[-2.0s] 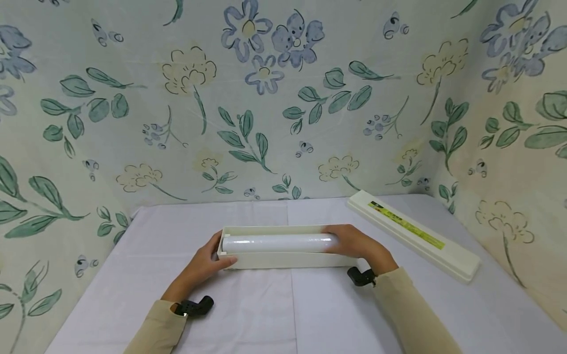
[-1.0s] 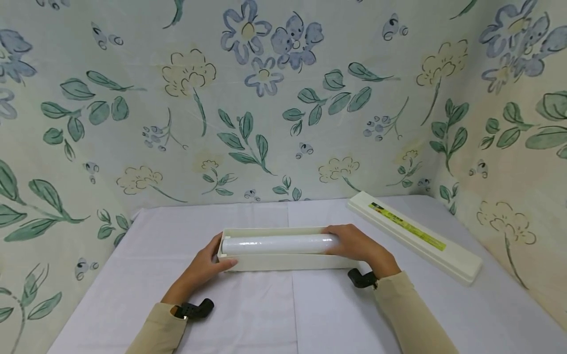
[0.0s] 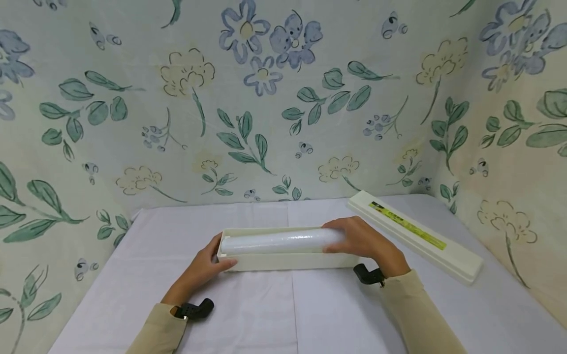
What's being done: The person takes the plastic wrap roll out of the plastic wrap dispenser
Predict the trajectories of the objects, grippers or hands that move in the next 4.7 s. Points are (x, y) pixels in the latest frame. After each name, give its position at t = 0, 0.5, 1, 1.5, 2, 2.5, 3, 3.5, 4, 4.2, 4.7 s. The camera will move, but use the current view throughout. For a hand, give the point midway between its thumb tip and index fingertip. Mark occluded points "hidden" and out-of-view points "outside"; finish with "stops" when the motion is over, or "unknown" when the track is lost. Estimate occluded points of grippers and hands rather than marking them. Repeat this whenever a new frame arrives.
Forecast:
white plastic wrap roll: (286, 241) (287, 240) (287, 240) (288, 240) (293, 239) (296, 238) (299, 236) (304, 233) (311, 230) (313, 228) (316, 223)
right hand: (327, 243) (328, 242) (327, 237) (325, 239) (327, 238) (332, 235) (337, 233) (343, 231) (352, 228) stops

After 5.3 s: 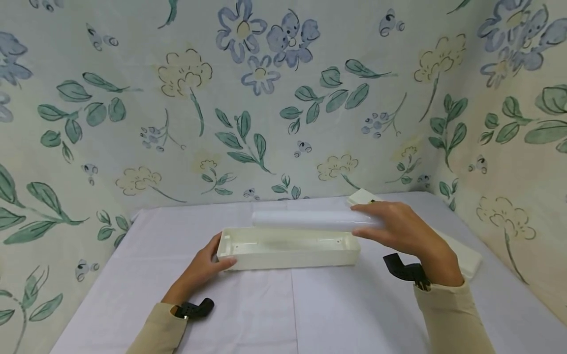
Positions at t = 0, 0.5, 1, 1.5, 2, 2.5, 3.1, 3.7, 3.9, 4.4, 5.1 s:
white plastic wrap roll: (320, 219) (323, 217) (326, 216) (329, 215) (333, 215) (336, 214) (338, 214) (340, 214) (341, 214) (344, 213) (347, 212)
right hand: (358, 221) (361, 220) (364, 220) (366, 220) (369, 219) (373, 217) (374, 217) (376, 217) (378, 217) (381, 217) (384, 216)

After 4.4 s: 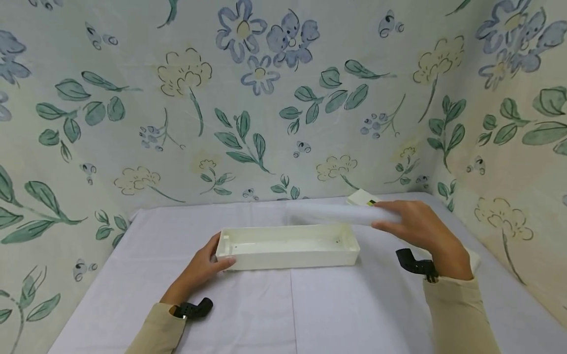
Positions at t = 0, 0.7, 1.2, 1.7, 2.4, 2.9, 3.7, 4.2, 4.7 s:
white plastic wrap roll: (344, 213) (347, 213) (350, 213) (354, 212) (359, 212) (364, 211) (368, 212) stops
right hand: (380, 217) (383, 216) (387, 216) (390, 216) (396, 216) (400, 215) (404, 216) stops

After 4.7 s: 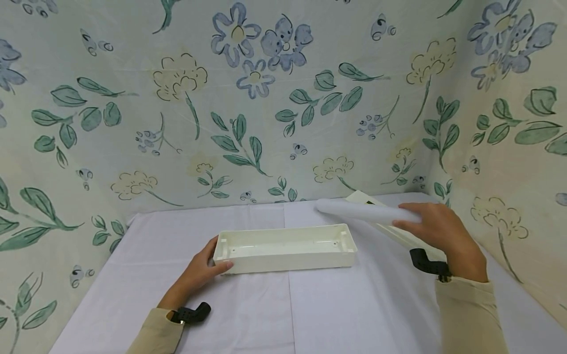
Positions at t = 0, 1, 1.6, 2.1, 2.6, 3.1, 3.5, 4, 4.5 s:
right hand: (401, 216) (398, 215) (397, 215) (397, 217) (397, 221) (402, 225) (403, 228) (403, 232) (401, 233)

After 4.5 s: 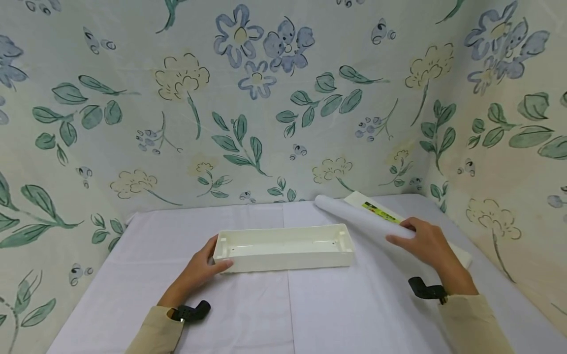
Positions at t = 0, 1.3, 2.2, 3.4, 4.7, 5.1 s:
right hand: (399, 233) (402, 241) (402, 244) stops

